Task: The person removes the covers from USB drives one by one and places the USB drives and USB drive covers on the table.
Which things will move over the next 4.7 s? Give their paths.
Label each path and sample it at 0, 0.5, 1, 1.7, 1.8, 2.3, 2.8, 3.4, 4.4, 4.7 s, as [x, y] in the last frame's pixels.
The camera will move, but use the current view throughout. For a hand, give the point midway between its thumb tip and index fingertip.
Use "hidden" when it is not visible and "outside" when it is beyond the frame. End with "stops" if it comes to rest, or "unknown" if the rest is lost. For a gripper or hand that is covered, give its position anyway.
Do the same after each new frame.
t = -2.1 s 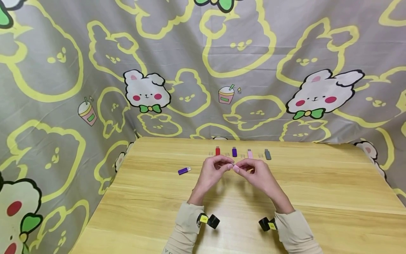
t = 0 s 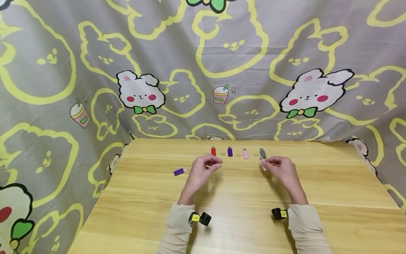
pink USB drive: [264, 164] [269, 169] stops
gray USB drive: hidden [215, 159] [215, 159] [215, 159] [215, 159] [215, 159] [215, 159] [212, 158] [213, 161] [226, 158]
clear USB cap: [221, 163] [238, 173] [258, 173] [264, 170] stops
left hand: [222, 165] [239, 174] [260, 173] [266, 171] [266, 171] [241, 158] [190, 148] [177, 148] [183, 150] [193, 153]
right hand: [264, 163] [270, 170] [273, 172] [278, 166] [278, 166] [274, 161] [234, 162] [215, 163] [212, 162] [223, 160]

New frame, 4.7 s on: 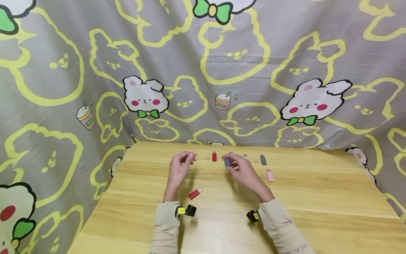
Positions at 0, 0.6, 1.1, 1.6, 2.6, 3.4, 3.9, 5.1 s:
gray USB drive: [227, 162] [235, 166] [232, 168] [231, 168] [229, 172] [237, 173] [252, 170] [252, 176]
clear USB cap: hidden [229, 168] [227, 168] [227, 167] [225, 169] [212, 162] [215, 165] [237, 175]
left hand: [195, 156] [226, 168] [228, 170] [227, 169] [226, 170] [214, 162] [216, 164] [238, 176]
right hand: [225, 164] [238, 165] [235, 167] [233, 169] [230, 174] [239, 176] [254, 172] [259, 171]

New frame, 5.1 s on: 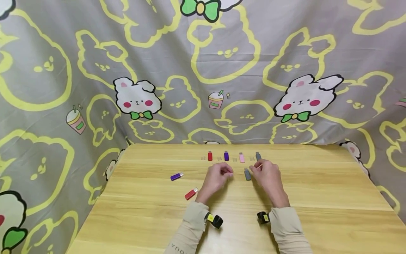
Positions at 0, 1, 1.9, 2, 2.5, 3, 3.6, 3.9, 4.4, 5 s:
red USB drive: [191, 194] [191, 194] [191, 194] [191, 194] [188, 195] [199, 182] [223, 168] [223, 168] [219, 168] [219, 170]
clear USB cap: [232, 174] [241, 175] [241, 175] [241, 175] [241, 175] [241, 175] hidden hidden hidden hidden
clear USB cap: hidden hidden [196, 189] [196, 189] hidden hidden [222, 176] [218, 174] [214, 169] [214, 169]
left hand: [233, 175] [234, 168] [175, 153] [175, 153] [172, 154] [177, 156] [193, 161] [202, 165] [215, 169] [215, 170]
right hand: [254, 169] [260, 166] [203, 187] [197, 190] [188, 197] [197, 187] [221, 168] [224, 168] [224, 167] [219, 172]

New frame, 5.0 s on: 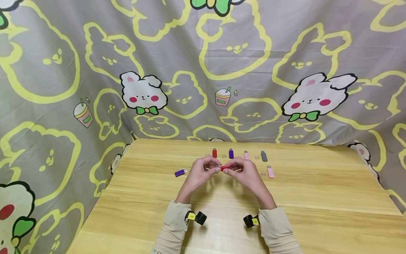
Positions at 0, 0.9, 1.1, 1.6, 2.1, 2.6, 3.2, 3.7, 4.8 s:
red USB drive: [225, 168] [225, 170] [225, 170] [225, 170] [229, 172] [238, 166] [234, 172] stops
clear USB cap: [219, 167] [220, 169] [220, 169] [220, 169] [213, 163] [209, 163] [212, 166] [216, 169] [227, 171]
left hand: [221, 168] [221, 169] [222, 170] [222, 169] [214, 166] [210, 164] [212, 167] [216, 171] [228, 170]
right hand: [225, 170] [224, 173] [224, 173] [225, 173] [230, 174] [238, 170] [236, 170] [238, 170] [249, 160]

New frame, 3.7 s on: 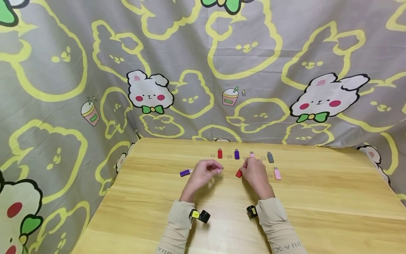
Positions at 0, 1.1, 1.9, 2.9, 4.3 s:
purple USB drive: [185, 173] [185, 173] [185, 173] [182, 172] [232, 163]
clear USB cap: [222, 170] [233, 172] hidden [231, 173] hidden
clear USB cap: [191, 171] [191, 171] [191, 171] hidden [226, 163]
left hand: [222, 171] [234, 170] [179, 145] [162, 145] [204, 155]
right hand: [245, 171] [256, 161] [222, 164] [184, 175] [235, 162]

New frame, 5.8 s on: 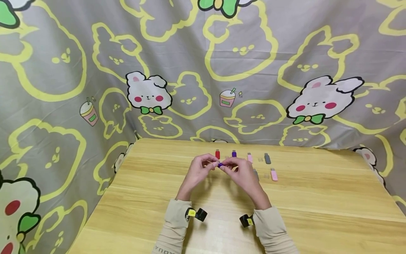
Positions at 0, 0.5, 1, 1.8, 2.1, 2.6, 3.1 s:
purple USB drive: [221, 165] [222, 166] [223, 166] [224, 166] [226, 167] [231, 163] [220, 167]
clear USB cap: [216, 164] [217, 165] [218, 165] [219, 165] [213, 163] [204, 159] [197, 160]
right hand: [221, 167] [222, 168] [224, 168] [225, 168] [228, 169] [231, 165] [221, 165]

